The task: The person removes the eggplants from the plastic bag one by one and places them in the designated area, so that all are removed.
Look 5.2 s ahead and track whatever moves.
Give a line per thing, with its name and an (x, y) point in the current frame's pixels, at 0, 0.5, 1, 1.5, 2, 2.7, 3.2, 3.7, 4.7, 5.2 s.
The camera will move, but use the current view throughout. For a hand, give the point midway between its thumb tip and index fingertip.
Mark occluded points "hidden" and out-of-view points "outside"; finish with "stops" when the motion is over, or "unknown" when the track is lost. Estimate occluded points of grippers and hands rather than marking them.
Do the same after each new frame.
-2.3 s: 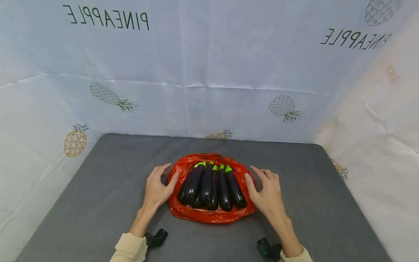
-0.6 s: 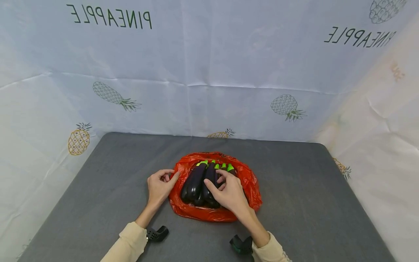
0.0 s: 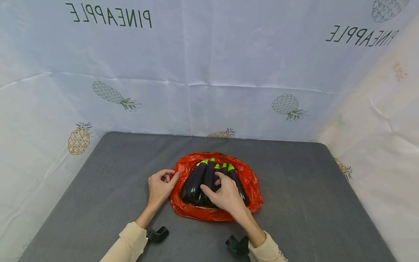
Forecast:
dark purple eggplant: (209, 180) (211, 176) (218, 170) (231, 166) (246, 165) (264, 168) (263, 170) stops
right hand: (208, 181) (210, 181) (217, 177) (231, 173) (247, 171) (268, 172) (267, 175) (266, 175) (268, 174) (270, 173)

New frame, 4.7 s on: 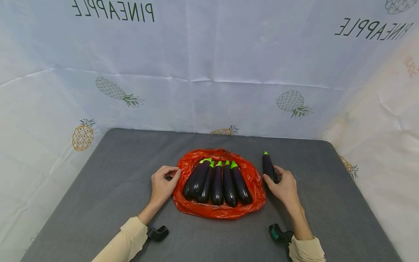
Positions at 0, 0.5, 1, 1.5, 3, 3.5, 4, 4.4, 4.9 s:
right hand: (272, 173) (273, 172) (267, 166) (248, 166) (200, 173) (200, 175) (196, 176) (195, 177) (200, 182)

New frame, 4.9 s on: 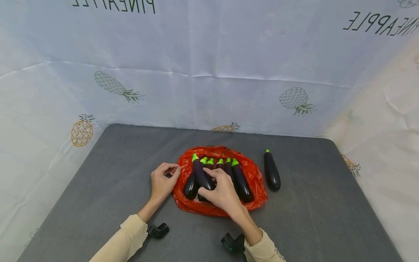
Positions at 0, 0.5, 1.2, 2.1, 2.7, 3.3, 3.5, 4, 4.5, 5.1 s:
dark purple eggplant: (202, 174) (200, 175) (213, 164) (246, 158) (262, 157) (278, 157) (283, 158) (286, 164) (286, 167) (286, 167)
right hand: (201, 180) (199, 181) (213, 170) (249, 164) (265, 162) (283, 163) (288, 164) (292, 170) stops

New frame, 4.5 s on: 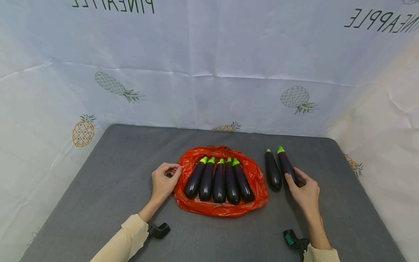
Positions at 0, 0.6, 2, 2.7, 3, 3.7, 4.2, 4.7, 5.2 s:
right hand: (293, 173) (292, 172) (294, 171) (279, 169) (267, 171) (253, 173) (247, 174) (244, 175) (242, 179)

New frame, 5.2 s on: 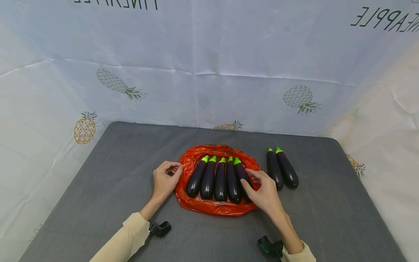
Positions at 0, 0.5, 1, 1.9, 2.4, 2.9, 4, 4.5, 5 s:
dark purple eggplant: (244, 179) (244, 178) (243, 178) (244, 177) (245, 176) (244, 174) (257, 167) (270, 162) (282, 160)
right hand: (244, 178) (244, 180) (242, 179) (243, 180) (244, 179) (244, 178) (258, 171) (273, 167) (285, 163)

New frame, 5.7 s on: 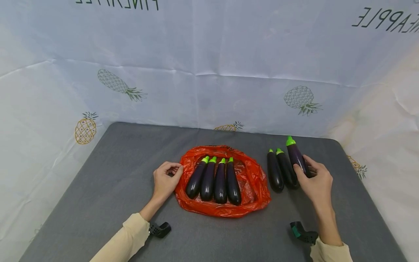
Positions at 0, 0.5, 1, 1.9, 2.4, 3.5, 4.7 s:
dark purple eggplant: (297, 159) (302, 159) (300, 162) (298, 167) stops
right hand: (303, 162) (308, 163) (307, 166) (304, 170) (305, 170) (294, 163) (250, 173)

